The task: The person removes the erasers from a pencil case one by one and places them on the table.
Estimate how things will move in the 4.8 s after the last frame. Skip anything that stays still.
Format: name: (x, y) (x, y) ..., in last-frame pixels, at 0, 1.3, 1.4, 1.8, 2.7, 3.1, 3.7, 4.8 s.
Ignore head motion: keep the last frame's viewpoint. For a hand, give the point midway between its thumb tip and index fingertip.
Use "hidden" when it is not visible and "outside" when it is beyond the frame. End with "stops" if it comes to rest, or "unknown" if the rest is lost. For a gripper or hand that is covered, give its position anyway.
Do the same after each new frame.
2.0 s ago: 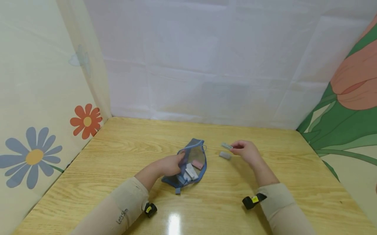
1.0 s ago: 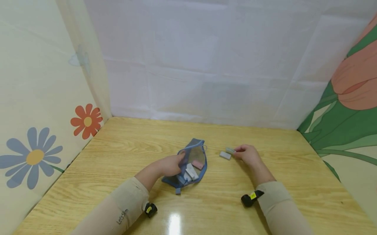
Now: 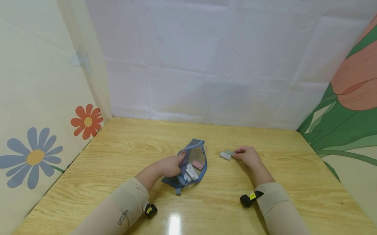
small white eraser: (190, 168) (190, 168) (190, 168) (190, 168) (190, 168) (193, 166) (196, 167) (219, 149)
right hand: (228, 154) (206, 156) (203, 157) (194, 164) (189, 172) (190, 172) (194, 167) (217, 150)

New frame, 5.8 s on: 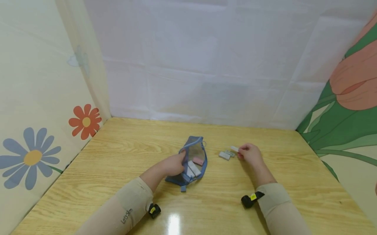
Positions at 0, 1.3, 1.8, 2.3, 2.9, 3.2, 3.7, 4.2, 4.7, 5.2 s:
right hand: (233, 150) (231, 152) (231, 152) (225, 148) (210, 151) (204, 154) (198, 158) (194, 161) (195, 163) (197, 161)

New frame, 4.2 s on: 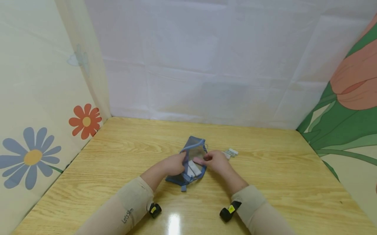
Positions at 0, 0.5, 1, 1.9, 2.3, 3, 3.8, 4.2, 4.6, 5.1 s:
pink eraser: (199, 161) (199, 160) (201, 158) (221, 152) (234, 149) (245, 152) (247, 155) stops
right hand: (195, 161) (195, 163) (197, 161) (218, 154) (231, 151) (243, 153) (243, 157) stops

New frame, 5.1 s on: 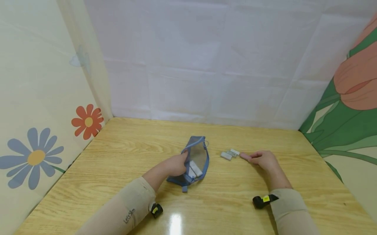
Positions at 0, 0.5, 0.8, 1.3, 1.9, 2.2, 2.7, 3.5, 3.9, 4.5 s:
right hand: (243, 158) (244, 154) (238, 151) (222, 153) (203, 160) (197, 164) (193, 168) (191, 172) (194, 170) (197, 168)

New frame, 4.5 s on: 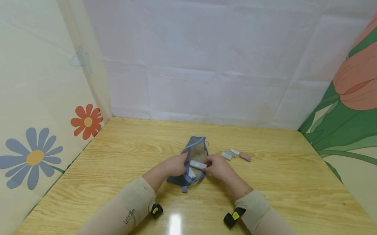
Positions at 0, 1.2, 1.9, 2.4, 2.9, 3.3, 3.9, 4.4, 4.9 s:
long white eraser: (199, 165) (231, 155) (241, 156) (246, 159) (245, 162) stops
right hand: (197, 168) (229, 156) (241, 158) (245, 162) (245, 164) (244, 165) (244, 166) (242, 159) (233, 153)

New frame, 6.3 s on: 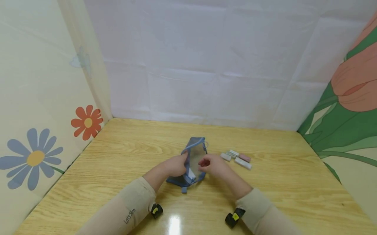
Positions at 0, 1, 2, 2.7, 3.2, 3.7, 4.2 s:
long white eraser: (191, 174) (191, 173) (196, 168) (217, 159) (235, 162) (239, 166) (238, 167)
right hand: (193, 167) (187, 175) (194, 171) (217, 162) (234, 164) (238, 168) (237, 171)

